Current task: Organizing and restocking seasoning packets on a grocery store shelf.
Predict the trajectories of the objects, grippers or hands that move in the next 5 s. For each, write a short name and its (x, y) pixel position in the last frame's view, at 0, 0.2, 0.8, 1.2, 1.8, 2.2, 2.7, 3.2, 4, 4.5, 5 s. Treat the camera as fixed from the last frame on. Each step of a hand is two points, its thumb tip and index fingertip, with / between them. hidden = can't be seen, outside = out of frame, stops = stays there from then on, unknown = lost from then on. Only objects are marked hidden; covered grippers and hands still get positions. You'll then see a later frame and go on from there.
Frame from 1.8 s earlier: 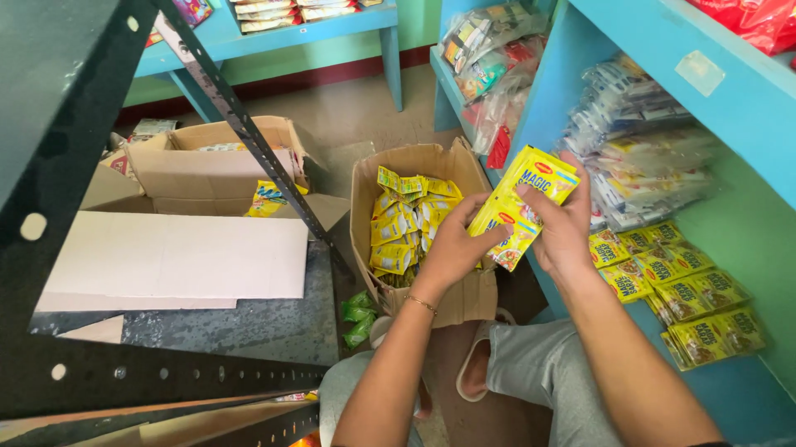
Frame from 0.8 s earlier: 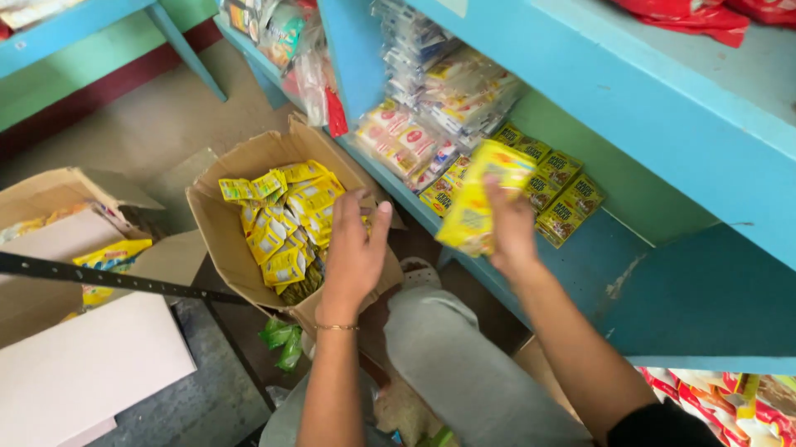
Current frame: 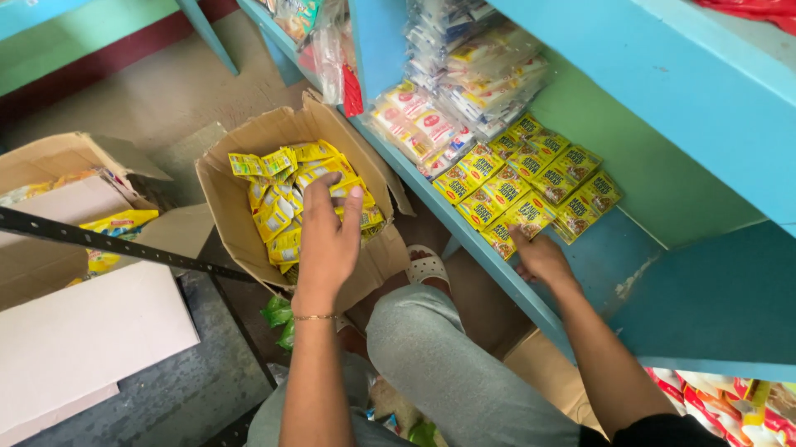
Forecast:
yellow Magic Sarap sachet strip: (517, 223) (530, 214) stops
yellow Magic Sarap sachet strip: hidden hidden hidden (320, 247) (324, 258) (321, 259) (331, 267) (314, 242) (300, 182) (300, 183) (311, 179)
left hand: (358, 192)/(337, 178) (343, 190)/(323, 178) (171, 207)/(181, 200) (149, 201)/(160, 193) (121, 184)/(126, 173) (87, 201)/(100, 179) (90, 201)/(102, 181) (80, 204)/(95, 191) (309, 197)/(270, 158) (294, 198)/(287, 190) (314, 200)/(320, 196)
right hand: (513, 226)/(516, 247) (511, 223)/(530, 231) (450, 193)/(472, 163) (329, 237)/(312, 224) (350, 259)/(337, 255) (297, 264)/(317, 251) (310, 258)/(313, 245) (318, 230)/(327, 225) (334, 171)/(324, 157) (315, 183)/(296, 159) (318, 151)/(305, 110)

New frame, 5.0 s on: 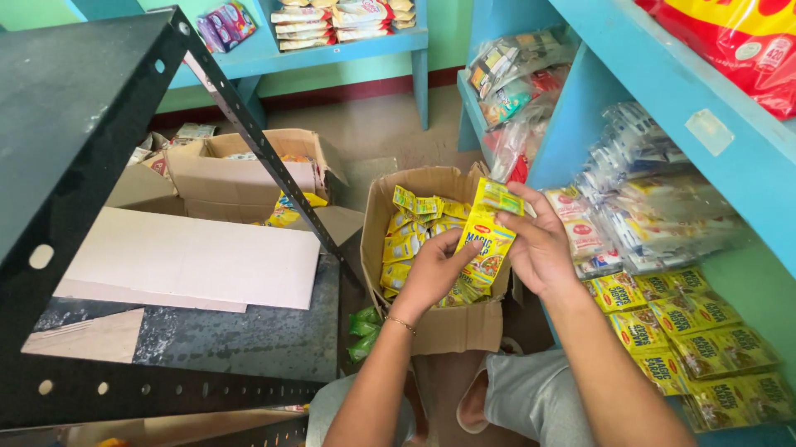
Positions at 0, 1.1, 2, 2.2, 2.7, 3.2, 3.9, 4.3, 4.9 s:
yellow Magic Sarap sachet strip: (489, 232) (465, 246) (389, 230) (388, 227) (450, 219) (390, 217) (478, 219) (478, 222) (439, 234)
left hand: (481, 247)/(484, 247) (452, 231)/(448, 222) (342, 201)/(354, 187) (337, 200)/(338, 190) (465, 232)/(457, 210) (371, 206)/(370, 191) (442, 221)/(454, 213) (461, 231)/(465, 228) (397, 212)/(432, 190)
right hand: (505, 217)/(509, 187) (470, 242)/(475, 229) (461, 290)/(461, 279) (469, 266)/(460, 257) (470, 232)/(477, 217) (446, 280)/(445, 260) (514, 206)/(507, 206) (512, 207)/(506, 208) (470, 233)/(473, 236)

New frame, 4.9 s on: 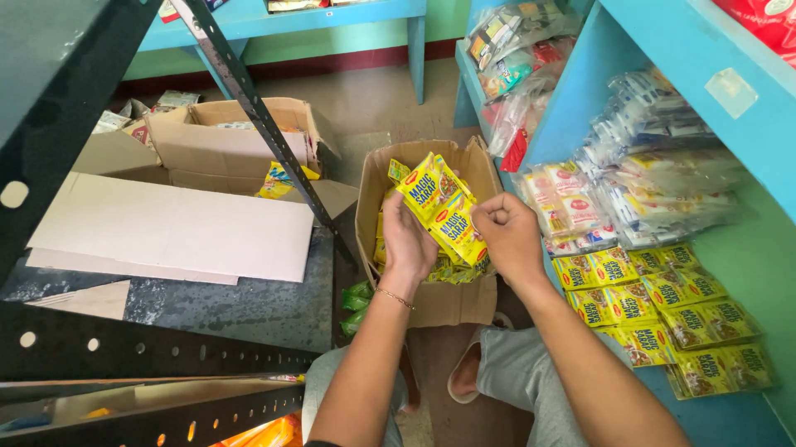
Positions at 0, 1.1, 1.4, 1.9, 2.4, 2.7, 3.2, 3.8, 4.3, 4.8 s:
yellow Magic Sarap sachet strip: (443, 211) (397, 210) (437, 207) (436, 208) (467, 216) (482, 213) (473, 218) (457, 237) (417, 222) (433, 212)
left hand: (400, 188)/(436, 165) (311, 178)/(316, 167) (408, 183)/(399, 164) (427, 188)/(411, 168) (447, 201)/(441, 180) (454, 209)/(448, 191) (456, 204)/(462, 196) (426, 191)/(435, 180) (352, 178)/(347, 173) (397, 179)/(383, 170)
right hand: (474, 211)/(477, 215) (487, 252)/(476, 238) (476, 229)/(468, 218) (466, 250)/(462, 242) (503, 217)/(494, 194) (524, 206)/(519, 185) (506, 210)/(501, 191) (462, 220)/(474, 231) (479, 261)/(465, 243) (492, 224)/(484, 201)

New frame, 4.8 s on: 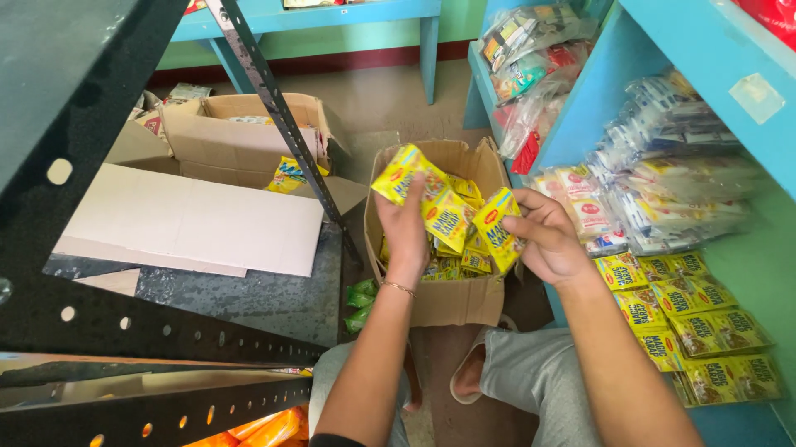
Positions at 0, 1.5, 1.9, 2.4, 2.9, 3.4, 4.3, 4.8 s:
yellow Magic Sarap sachet strip: (448, 211) (487, 228) (477, 235) (472, 226) (476, 215) (451, 226) (489, 222) (406, 201)
left hand: (412, 177)/(398, 167) (475, 201)/(478, 197) (475, 201)/(473, 194) (454, 188)/(458, 189) (468, 194)/(470, 196) (436, 197)/(471, 192) (472, 197)/(476, 187) (388, 178)/(388, 176)
right hand: (507, 225)/(500, 201) (500, 208)/(514, 182) (479, 211)/(491, 180) (466, 240)/(473, 202) (471, 228)/(493, 196) (479, 225)/(467, 200) (479, 225)/(488, 188) (471, 217)/(463, 209)

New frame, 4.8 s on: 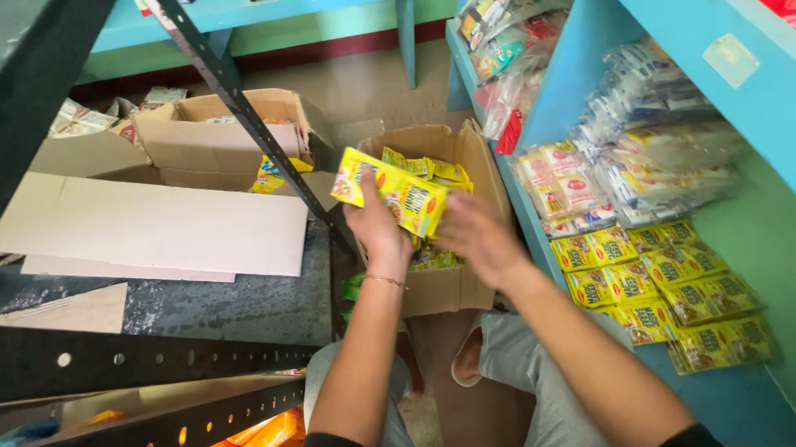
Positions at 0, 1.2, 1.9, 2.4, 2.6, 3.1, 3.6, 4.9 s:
yellow Magic Sarap sachet strip: (391, 192) (473, 205) (702, 247) (695, 392) (692, 394) (680, 365) (712, 368) (712, 368)
left hand: (370, 171)/(371, 168) (476, 199)/(465, 179) (460, 197)/(467, 181) (441, 190)/(454, 180) (438, 189)/(453, 180) (435, 186)/(448, 179) (419, 181)/(433, 173) (421, 161)/(415, 160)
right hand: (455, 204)/(449, 197) (468, 198)/(462, 184) (718, 263)/(675, 255) (712, 407)/(697, 405) (707, 410)/(694, 402) (661, 375)/(688, 386) (628, 340)/(662, 326) (435, 263)/(426, 250)

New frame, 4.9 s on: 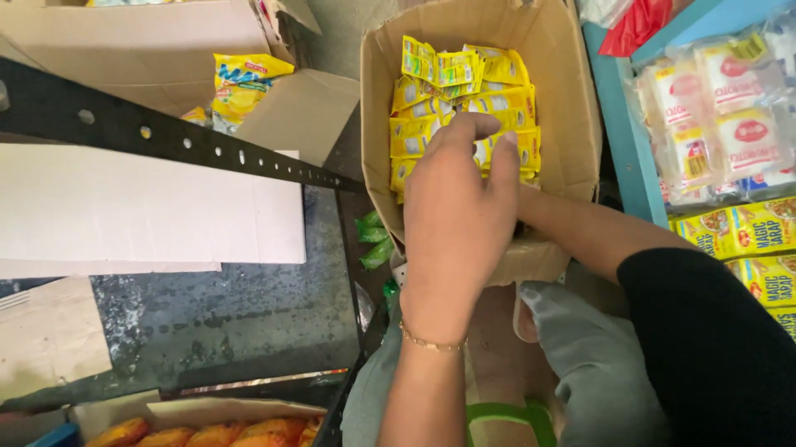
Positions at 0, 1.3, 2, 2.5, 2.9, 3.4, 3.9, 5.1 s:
yellow Magic Sarap sachet strip: hidden (501, 255) (690, 269) (719, 329) (733, 288) (582, 258) (537, 239) (666, 325)
left hand: (507, 141)/(488, 128) (435, 190)/(490, 152) (687, 300)/(694, 268) (779, 350)/(766, 321) (787, 372)/(754, 282) (544, 259)/(605, 228) (453, 269)/(511, 216) (607, 242)/(648, 257)
right hand: (473, 214)/(458, 191) (576, 312)/(554, 262) (756, 197)/(723, 191) outside/(782, 221) (732, 263)/(686, 234) (622, 362)/(609, 290) (664, 309)/(626, 254) (763, 284)/(701, 257)

